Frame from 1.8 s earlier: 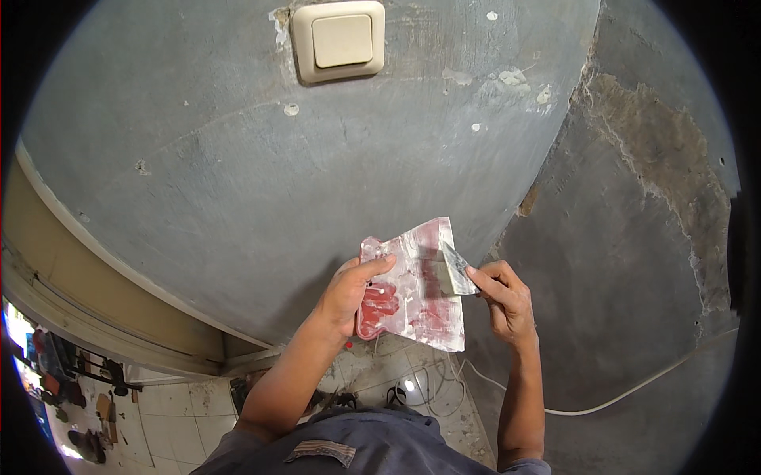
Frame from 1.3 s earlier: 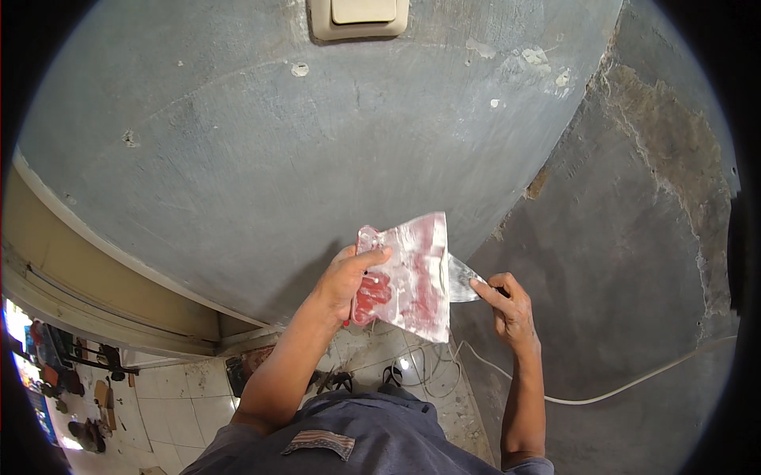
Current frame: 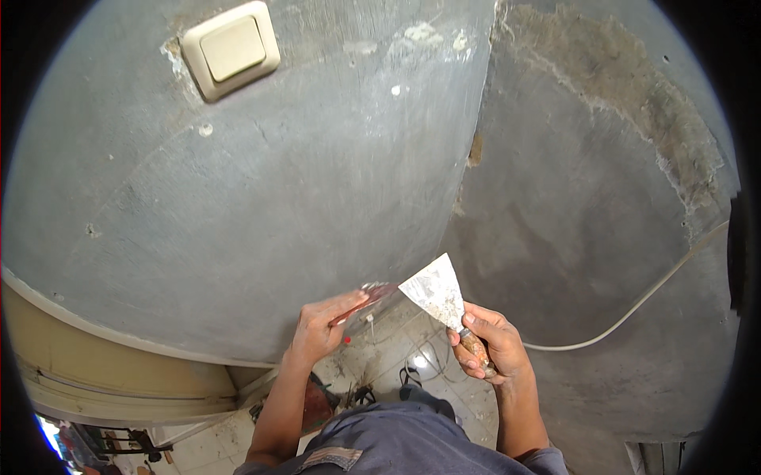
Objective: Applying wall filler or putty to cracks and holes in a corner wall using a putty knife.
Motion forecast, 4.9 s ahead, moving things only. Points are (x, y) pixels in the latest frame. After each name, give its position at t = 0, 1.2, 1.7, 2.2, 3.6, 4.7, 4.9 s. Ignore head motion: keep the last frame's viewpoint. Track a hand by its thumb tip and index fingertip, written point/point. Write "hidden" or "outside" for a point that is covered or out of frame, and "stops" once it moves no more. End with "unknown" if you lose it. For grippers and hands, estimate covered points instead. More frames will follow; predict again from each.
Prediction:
metal putty knife with wooden handle: (453, 318) (455, 68) (480, 59) (440, 92) (451, 97) (452, 97) (477, 73)
red plastic spreader smeared with putty: (366, 303) (306, 325) (314, 318) (314, 315) (316, 320) (318, 316) (322, 314)
left hand: (348, 313)/(360, 297) (292, 330)/(295, 331) (298, 319)/(303, 323) (298, 317)/(301, 319) (299, 321)/(300, 316) (302, 317)/(303, 314) (304, 314)/(306, 310)
right hand: (469, 314)/(443, 309) (443, 86)/(451, 70) (486, 69)/(486, 57) (456, 103)/(451, 88) (465, 107)/(461, 93) (468, 107)/(462, 95) (486, 88)/(479, 75)

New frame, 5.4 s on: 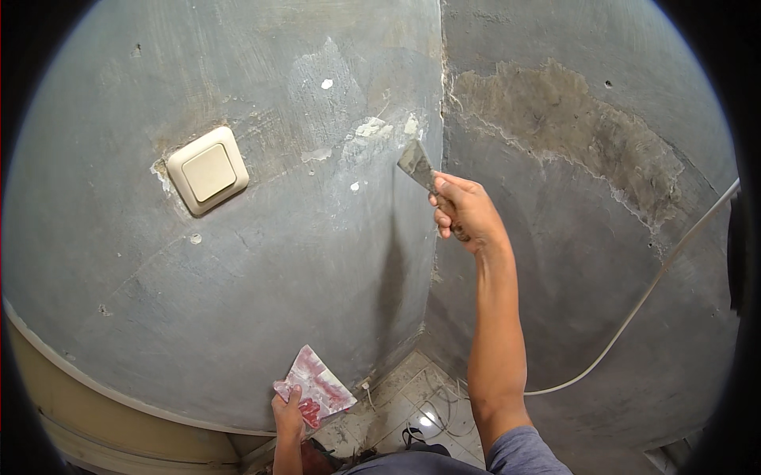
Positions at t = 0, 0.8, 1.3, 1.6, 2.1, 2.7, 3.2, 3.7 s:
metal putty knife with wooden handle: (432, 186) (361, 227) (330, 198) (335, 229) (331, 237) (351, 219) (326, 216) (336, 200)
red plastic spreader smeared with putty: (313, 386) (310, 389) (299, 391) (292, 392) (291, 393) (291, 393) (288, 393) (289, 399)
left hand: (296, 387)/(298, 382) (293, 390)/(297, 386) (283, 391)/(286, 388) (276, 391)/(279, 388) (277, 391)/(280, 388) (276, 392)/(279, 387) (274, 391)/(277, 388) (274, 398)/(277, 394)
right hand: (435, 183)/(426, 178) (366, 227)/(354, 208) (327, 222)/(332, 192) (337, 247)/(339, 218) (343, 251)/(338, 226) (355, 239)/(352, 217) (328, 235)/(334, 210) (339, 221)/(340, 198)

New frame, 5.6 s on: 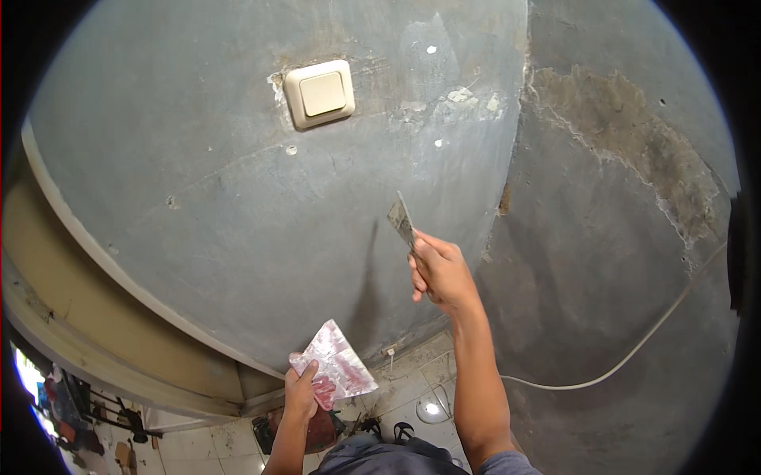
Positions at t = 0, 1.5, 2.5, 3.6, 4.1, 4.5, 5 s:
metal putty knife with wooden handle: (410, 239) (407, 385) (316, 420) (326, 242) (341, 183) (338, 175) (319, 196)
red plastic spreader smeared with putty: (332, 365) (285, 349) (265, 392) (238, 412) (223, 395) (215, 389) (215, 384)
left hand: (314, 361)/(317, 357) (269, 354)/(280, 352) (256, 407)/(261, 392) (222, 416)/(222, 412) (207, 397)/(209, 394) (200, 390)/(202, 388) (199, 382)/(201, 381)
right hand: (422, 240)/(412, 234) (411, 386)/(397, 381) (323, 413)/(309, 407) (330, 241)/(315, 235) (329, 207)/(340, 178) (326, 196)/(343, 170) (323, 221)/(330, 185)

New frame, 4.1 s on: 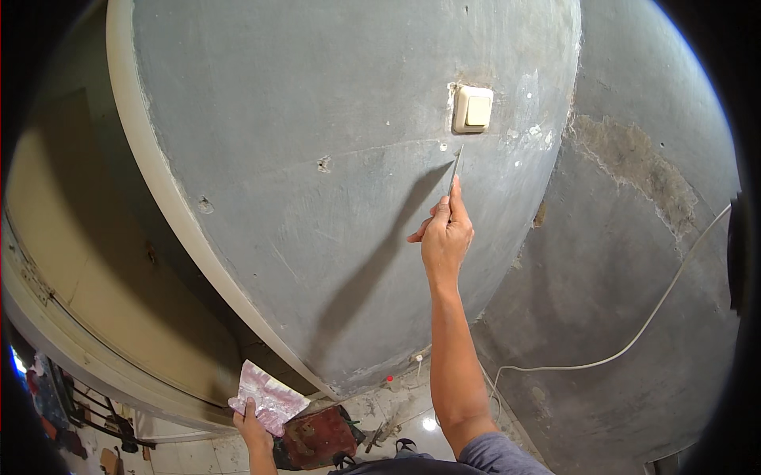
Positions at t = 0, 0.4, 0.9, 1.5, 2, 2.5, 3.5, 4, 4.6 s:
metal putty knife with wooden handle: (453, 184) (445, 178) (428, 193) (436, 196) (422, 197) (446, 188) (439, 284) (423, 285) (350, 260)
red plastic spreader smeared with putty: (266, 398) (255, 393) (254, 387) (260, 391) (257, 393) (255, 385) (252, 385) (281, 386) (249, 396)
left hand: (249, 401)/(249, 397) (239, 394)/(239, 392) (238, 384)/(236, 384) (242, 390)/(241, 390) (239, 391)/(238, 390) (236, 385)/(237, 384) (231, 384)/(232, 382) (260, 384)/(263, 377) (227, 395)/(230, 388)
right hand: (444, 202)/(449, 180) (433, 194)/(448, 174) (429, 215)/(440, 185) (449, 210)/(447, 190) (425, 216)/(431, 188) (451, 203)/(450, 184) (453, 284)/(434, 270) (438, 284)/(421, 277) (359, 258)/(340, 248)

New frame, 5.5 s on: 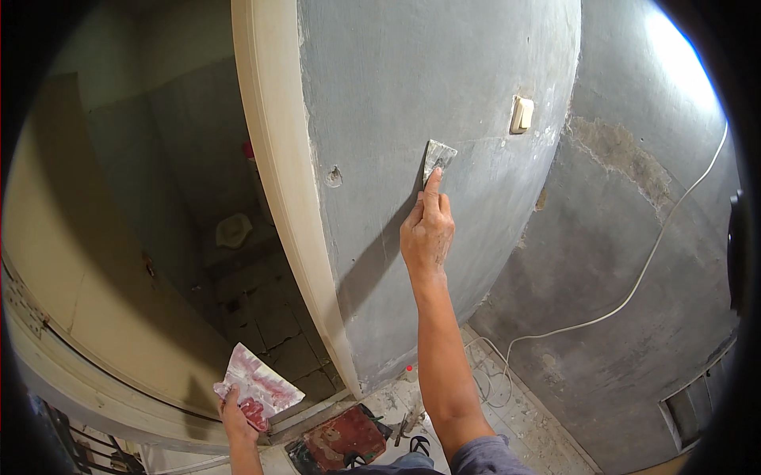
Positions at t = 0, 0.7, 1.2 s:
metal putty knife with wooden handle: (432, 180) (449, 182) (451, 177)
red plastic spreader smeared with putty: (256, 387) (267, 378) (273, 378)
left hand: (234, 385)/(236, 381) (244, 376)/(249, 370) (250, 375)/(254, 370)
right hand: (425, 201)/(437, 171) (450, 206)/(450, 179) (452, 199)/(453, 174)

